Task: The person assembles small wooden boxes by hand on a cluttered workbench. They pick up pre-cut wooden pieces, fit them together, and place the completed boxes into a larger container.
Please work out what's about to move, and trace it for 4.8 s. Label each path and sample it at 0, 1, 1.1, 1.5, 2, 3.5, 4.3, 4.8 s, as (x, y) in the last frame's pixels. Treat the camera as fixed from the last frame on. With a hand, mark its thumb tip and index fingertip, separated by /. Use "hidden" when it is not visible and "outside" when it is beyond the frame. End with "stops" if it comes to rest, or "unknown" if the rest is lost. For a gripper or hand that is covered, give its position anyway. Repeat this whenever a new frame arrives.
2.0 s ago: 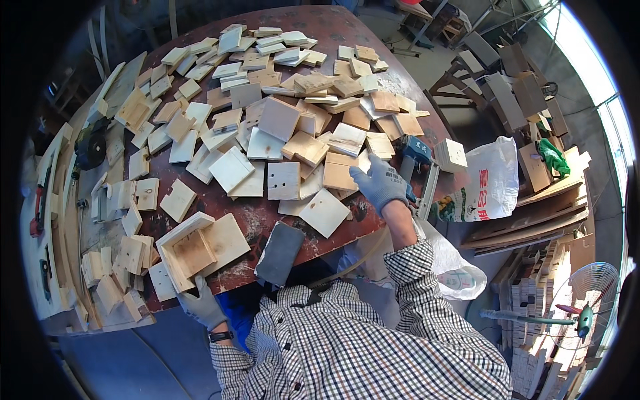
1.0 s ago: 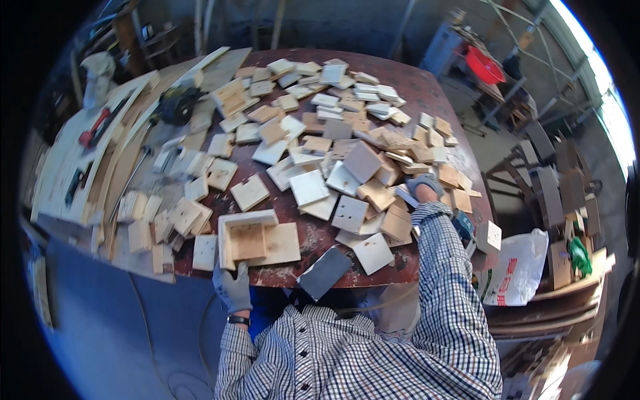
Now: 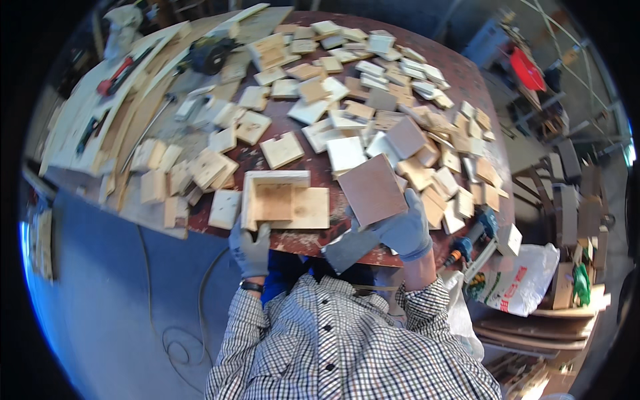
reddish-brown square wood piece: (372, 190) (272, 206) (272, 205) (279, 201) (274, 200) stops
light tan square wood piece: (490, 197) (490, 197) (490, 197) (490, 197) (490, 197) (492, 199) (414, 183) (275, 204)
left hand: (266, 226)/(248, 215) (270, 226)/(249, 212) (271, 225)/(249, 212) (271, 224)/(250, 212) (274, 221)/(250, 212) (250, 223)/(231, 216) (259, 227)/(242, 215) (265, 224)/(249, 211)
right hand: (404, 185)/(361, 185) (292, 228)/(283, 202) (292, 225)/(284, 204) (292, 215)/(309, 198) (287, 226)/(300, 194) (484, 194)/(494, 198) (430, 206)/(427, 192) (281, 229)/(287, 194)

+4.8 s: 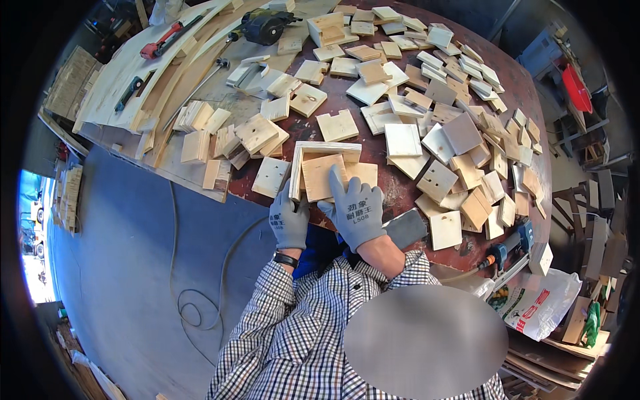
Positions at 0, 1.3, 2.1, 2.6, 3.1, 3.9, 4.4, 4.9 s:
light tan square wood piece: (323, 177) (318, 169) (459, 188) stops
orange-toned square wood piece: (531, 182) (531, 182) (531, 182) (524, 175) (529, 187) (375, 178) (324, 175) (322, 174)
left hand: (307, 197)/(293, 182) (314, 191)/(293, 181) (299, 188)/(279, 182) (298, 192)/(280, 183) (295, 195)/(282, 187) (301, 198)/(290, 185) (301, 201)/(294, 179) (307, 193)/(294, 180)
right hand: (324, 204)/(336, 168) (328, 193)/(327, 165) (459, 198)/(453, 201) (515, 177)/(531, 183) (529, 184)/(533, 180) (381, 215)/(395, 166) (339, 205)/(358, 155) (325, 200)/(321, 172)

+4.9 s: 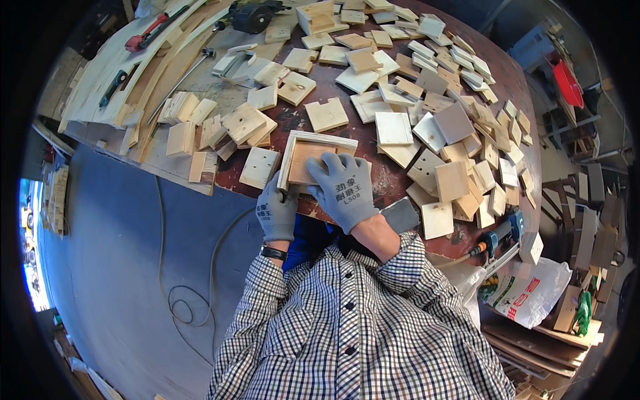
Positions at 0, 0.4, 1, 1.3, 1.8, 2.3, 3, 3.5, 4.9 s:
orange-toned square wood piece: (311, 164) (334, 160) (311, 165) (309, 168) (300, 168) (309, 156) (311, 160) stops
left hand: (296, 184)/(283, 170) (307, 187)/(285, 171) (309, 183)/(284, 175) (297, 190)/(278, 177) (292, 189)/(275, 179) (334, 200)/(318, 162) (312, 195)/(299, 156) (266, 214)/(249, 186) (279, 215)/(257, 184)
right hand: (315, 190)/(311, 161) (354, 162)/(348, 160) (342, 170)/(339, 160) (336, 190)/(348, 165) (307, 192)/(332, 167) (319, 191)/(334, 160) (496, 177)/(504, 166) (506, 192)/(504, 180) (506, 152)/(518, 155)

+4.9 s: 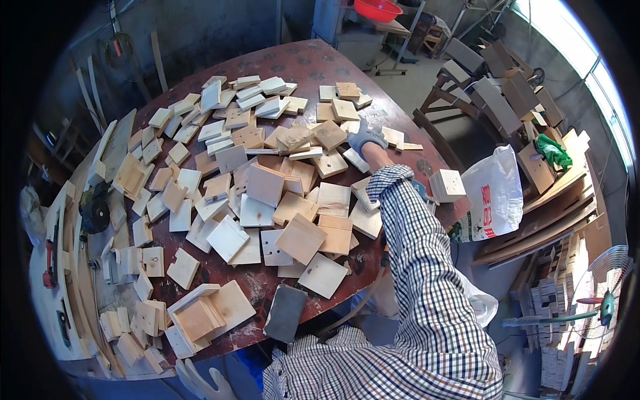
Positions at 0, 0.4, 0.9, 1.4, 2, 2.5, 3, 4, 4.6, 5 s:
pale notched wood piece: (393, 137) (393, 137) (393, 137) (382, 136) (358, 115) (204, 350) (232, 363) (190, 328) stops
brownish square wood piece: (329, 134) (322, 133) (306, 138) stops
left hand: (214, 368)/(185, 361) (213, 369)/(185, 361) (215, 367)/(184, 359) (212, 382)/(188, 376) (211, 383)/(187, 378) (212, 357)/(204, 333) (235, 360)/(224, 340) (211, 333)/(187, 326) (206, 334)/(182, 327) (207, 336)/(176, 329)
right hand: (347, 136)/(362, 124) (336, 138)/(337, 132) (341, 141)/(335, 142) (380, 154)/(391, 142) (373, 130)/(385, 105) (252, 359)/(225, 308) (251, 345)/(235, 324) (212, 311)/(210, 290) (219, 304)/(211, 295) (220, 304)/(214, 294)

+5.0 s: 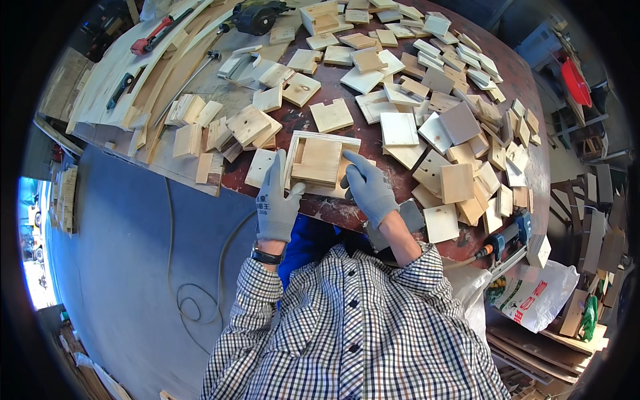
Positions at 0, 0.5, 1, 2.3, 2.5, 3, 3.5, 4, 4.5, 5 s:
pale notched wood piece: (318, 160) (321, 162) (326, 166) (316, 159) (316, 160) (312, 156) (404, 148) (488, 166) stops
left hand: (304, 184)/(281, 152) (307, 187)/(298, 156) (330, 193)/(307, 177) (312, 175)/(298, 149) (309, 175)/(295, 150) (299, 181)/(287, 143) (302, 181)/(287, 147) (293, 179)/(290, 149) stops
right hand: (350, 168)/(346, 157) (339, 174)/(354, 146) (338, 181)/(357, 148) (326, 190)/(344, 159) (324, 191)/(355, 161) (311, 185)/(329, 150) (421, 175)/(425, 165) (483, 185)/(486, 181) (539, 189)/(545, 183) (505, 191)/(514, 193)

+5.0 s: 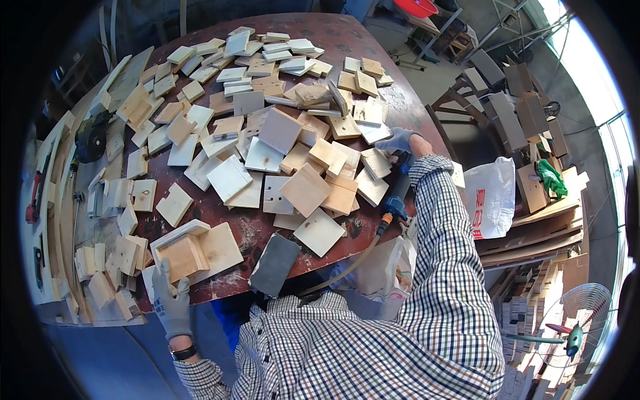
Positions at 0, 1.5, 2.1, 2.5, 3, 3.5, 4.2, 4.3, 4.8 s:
tan wood block: hidden hidden (351, 171) (379, 159) (368, 168) (369, 171) (369, 175) (369, 175) hidden
cream notched wood board: hidden hidden hidden hidden (348, 144) (345, 127) (371, 136) (371, 137) (327, 168)
right hand: (379, 148)/(391, 142) (383, 154)/(383, 145) (357, 180)/(361, 171) (382, 155)/(391, 156) (359, 186)/(372, 177) (338, 144)/(347, 136) (393, 129)/(376, 125) (391, 129)/(374, 126) (355, 163)/(347, 137)

